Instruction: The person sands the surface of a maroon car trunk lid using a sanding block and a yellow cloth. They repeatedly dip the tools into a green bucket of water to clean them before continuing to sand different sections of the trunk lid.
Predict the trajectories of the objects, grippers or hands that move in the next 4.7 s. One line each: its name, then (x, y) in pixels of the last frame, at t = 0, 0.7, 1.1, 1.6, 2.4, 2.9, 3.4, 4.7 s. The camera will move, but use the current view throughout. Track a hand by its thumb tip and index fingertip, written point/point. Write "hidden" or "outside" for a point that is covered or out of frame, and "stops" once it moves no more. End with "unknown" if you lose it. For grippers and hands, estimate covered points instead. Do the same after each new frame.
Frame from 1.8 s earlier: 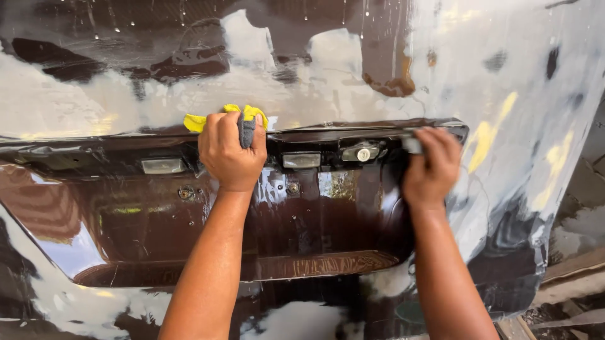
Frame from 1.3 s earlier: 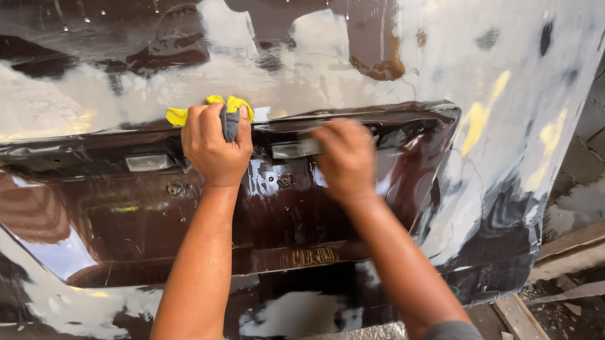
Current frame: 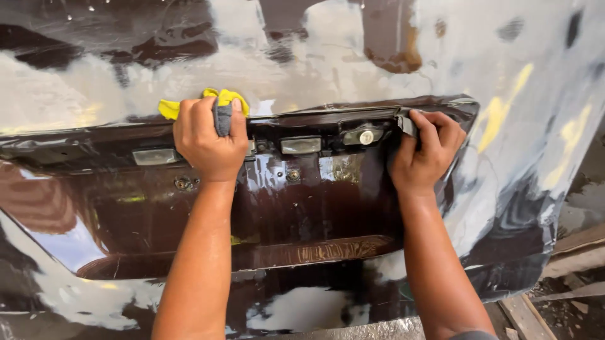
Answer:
dark gray sandpaper piece: (407, 125) (318, 130) (319, 140) (326, 137) (290, 133) (322, 145) (325, 146) (327, 142)
left hand: (236, 102)/(217, 101) (235, 102)/(215, 100) (235, 103)/(213, 102) (236, 104)/(212, 98) (226, 102)/(204, 100) (229, 103)/(205, 99) (229, 104)/(206, 99) (232, 105)/(211, 102)
right hand: (407, 132)/(401, 113) (329, 130)/(324, 114) (341, 149)/(321, 125) (347, 140)/(332, 126) (314, 134)/(309, 128) (328, 156)/(329, 153) (322, 151)/(332, 157) (328, 147)/(337, 152)

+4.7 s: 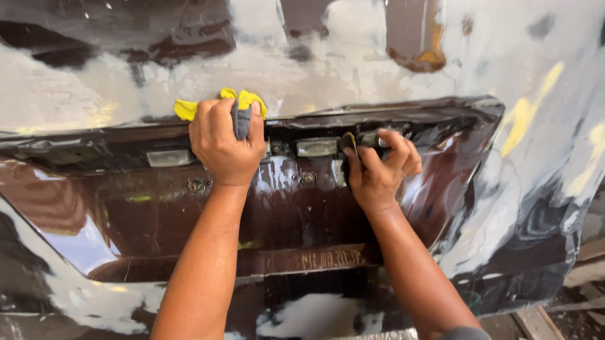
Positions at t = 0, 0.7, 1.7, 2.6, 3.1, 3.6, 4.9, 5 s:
yellow and gray cloth: (233, 110) (236, 109) (413, 104) (369, 123) (397, 134) (522, 201) outside outside
dark gray sandpaper piece: (349, 144) (352, 148) (406, 184) (468, 124) (516, 138) (549, 211) outside outside
left hand: (256, 106)/(235, 102) (258, 106)/(236, 102) (435, 121)/(432, 118) (398, 127)/(383, 126) (421, 143)/(413, 137) (556, 205)/(537, 186) outside outside
right hand: (350, 149)/(359, 154) (349, 153)/(359, 156) (409, 194)/(414, 181) (461, 143)/(480, 148) (492, 152)/(520, 155) (529, 212)/(530, 201) outside outside

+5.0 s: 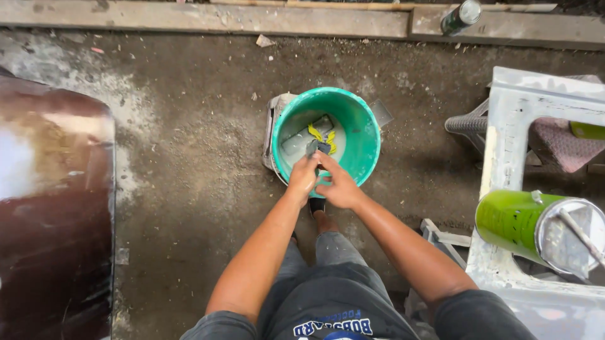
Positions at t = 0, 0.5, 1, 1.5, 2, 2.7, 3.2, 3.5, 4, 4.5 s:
yellow and gray cloth: (322, 139) (330, 159) (331, 172) (323, 137) (320, 156) (339, 146) (340, 147) (323, 140) (220, 137) outside
dark gray sandpaper piece: (318, 151) (313, 163) (314, 165) (304, 144) (298, 152) (328, 145) (329, 153) (295, 151) (211, 147) outside
left hand: (317, 156)/(321, 155) (316, 164)/(316, 159) (322, 157)/(327, 153) (307, 149)/(308, 145) (300, 155)/(304, 151) (326, 148)/(329, 149) (335, 152)/(343, 153) (319, 142)/(328, 142) (215, 150)/(223, 140) outside
right hand: (314, 184)/(319, 151) (333, 185)/(326, 160) (341, 166)/(339, 162) (323, 136)/(330, 129) (322, 162)/(325, 158) (340, 129)/(340, 125) (336, 144)/(344, 139) (317, 143)/(325, 130) (218, 166)/(215, 133) outside

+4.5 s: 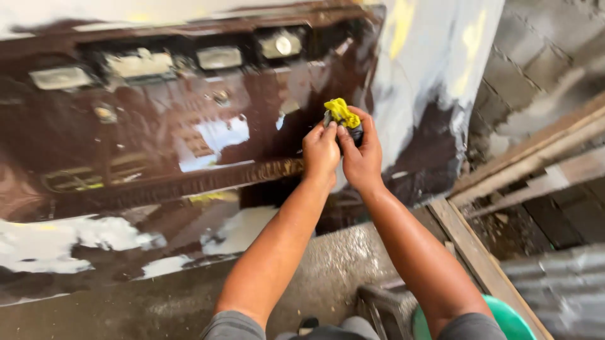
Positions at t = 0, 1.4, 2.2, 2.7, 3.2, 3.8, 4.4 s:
yellow and gray cloth: (345, 118) (304, 28) outside outside outside outside outside
dark gray sandpaper piece: (328, 120) (267, 96) (297, 34) (291, 47) (309, 37) (327, 29) (328, 17)
left hand: (334, 121)/(342, 119) (265, 98)/(272, 105) (293, 55)/(288, 18) (300, 66)/(303, 38) (300, 39)/(300, 35) (317, 37)/(308, 37) (321, 21)/(309, 24)
right hand: (341, 127)/(350, 107) (321, 53)/(297, 37) (342, 25)/outside (347, 5)/outside outside outside outside

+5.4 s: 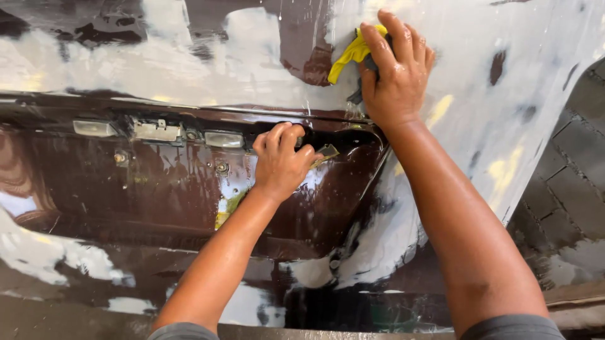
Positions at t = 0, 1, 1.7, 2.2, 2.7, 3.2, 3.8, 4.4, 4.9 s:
yellow and gray cloth: (362, 57) (351, 91) (358, 87) (357, 90) (358, 92) (359, 91) (363, 93) stops
dark gray sandpaper piece: (324, 155) (350, 140) (361, 135) (335, 151) (334, 140) (331, 144) (329, 139) (344, 158) (355, 190)
left hand: (323, 152)/(309, 148) (347, 141)/(332, 145) (361, 128)/(348, 132) (336, 151)/(320, 152) (333, 142)/(315, 141) (329, 149)/(312, 147) (325, 150)/(309, 151) (334, 166)/(333, 166) (364, 222)/(359, 195)
right hand: (370, 68)/(368, 32) (357, 85)/(355, 79) (371, 77)/(361, 72) (371, 72)/(365, 66) (366, 75)/(363, 69) (369, 74)/(365, 69) (372, 73)/(368, 67) (372, 71)/(368, 65) (379, 70)/(372, 68)

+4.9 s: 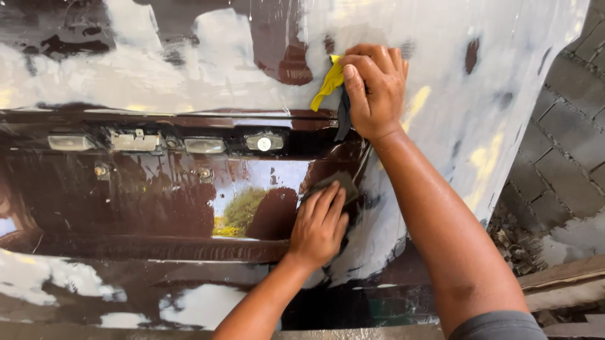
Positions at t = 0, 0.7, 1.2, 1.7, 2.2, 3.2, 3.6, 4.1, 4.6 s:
yellow and gray cloth: (337, 88) (333, 88) (334, 84) (333, 87) (332, 87) (324, 88) (322, 93) (324, 96) (321, 98)
dark gray sandpaper piece: (335, 189) (336, 153) (334, 152) (330, 162) (314, 174) (302, 182) (307, 159) (296, 157) (287, 161)
left hand: (345, 220)/(339, 194) (370, 202)/(345, 154) (366, 203)/(342, 154) (361, 214)/(336, 162) (348, 228)/(321, 175) (338, 237)/(309, 181) (344, 213)/(315, 158) (333, 215)/(305, 159) (324, 214)/(297, 162)
right hand: (346, 66)/(340, 64) (342, 70)/(341, 64) (341, 71)/(340, 64) (339, 73)/(338, 63) (326, 88)/(332, 68) (321, 99)/(331, 64) (314, 100)/(326, 73) (319, 101)/(330, 77) (319, 104)/(327, 79)

